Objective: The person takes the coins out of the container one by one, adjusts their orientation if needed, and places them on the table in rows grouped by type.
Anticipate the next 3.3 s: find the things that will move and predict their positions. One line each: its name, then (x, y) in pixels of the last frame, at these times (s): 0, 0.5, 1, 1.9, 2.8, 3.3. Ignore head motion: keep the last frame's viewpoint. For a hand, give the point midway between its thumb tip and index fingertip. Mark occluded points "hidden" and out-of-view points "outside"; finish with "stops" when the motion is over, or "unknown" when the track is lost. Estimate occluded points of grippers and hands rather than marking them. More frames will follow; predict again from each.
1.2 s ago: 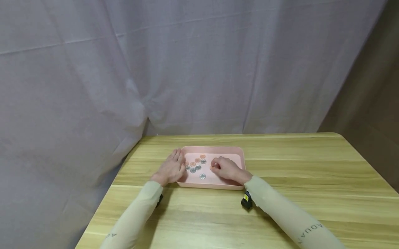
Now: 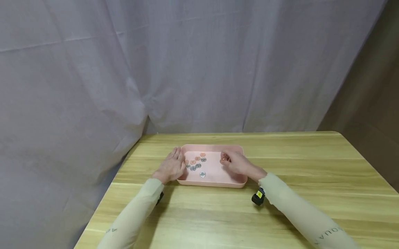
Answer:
copper coin: (222, 161) (239, 155) (256, 154) (268, 161) hidden hidden
right hand: (228, 161) (244, 155) (261, 153) (275, 160) (267, 154) (253, 151)

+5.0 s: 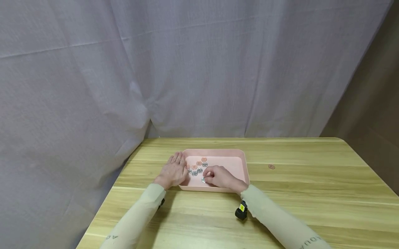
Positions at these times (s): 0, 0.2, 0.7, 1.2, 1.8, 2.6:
silver coin: (204, 180) (204, 180) (206, 180) (207, 179) (217, 171) (241, 163)
right hand: (210, 178) (209, 179) (212, 179) (213, 178) (223, 171) (248, 164)

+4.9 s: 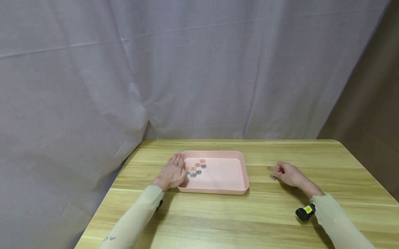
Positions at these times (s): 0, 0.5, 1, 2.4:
right hand: (281, 173) (274, 167) (258, 159) (215, 164)

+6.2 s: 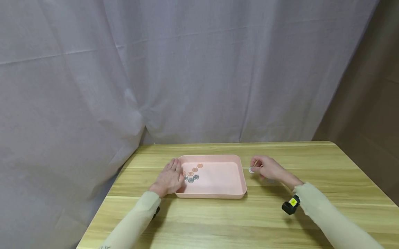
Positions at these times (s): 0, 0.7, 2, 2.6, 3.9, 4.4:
silver coin: (251, 170) (269, 174) (280, 180) hidden hidden hidden
right hand: (258, 168) (276, 172) (286, 178) (277, 169) (238, 163) (222, 164)

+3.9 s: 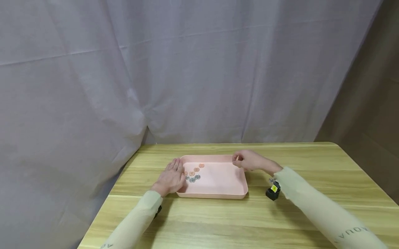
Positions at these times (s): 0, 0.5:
right hand: (240, 163) (223, 164)

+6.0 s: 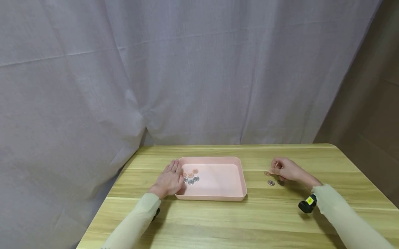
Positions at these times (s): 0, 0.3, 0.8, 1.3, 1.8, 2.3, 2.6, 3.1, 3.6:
right hand: (277, 169) (281, 172) (284, 173) (283, 171) (273, 164) (258, 163) (251, 164) (237, 166) (222, 173)

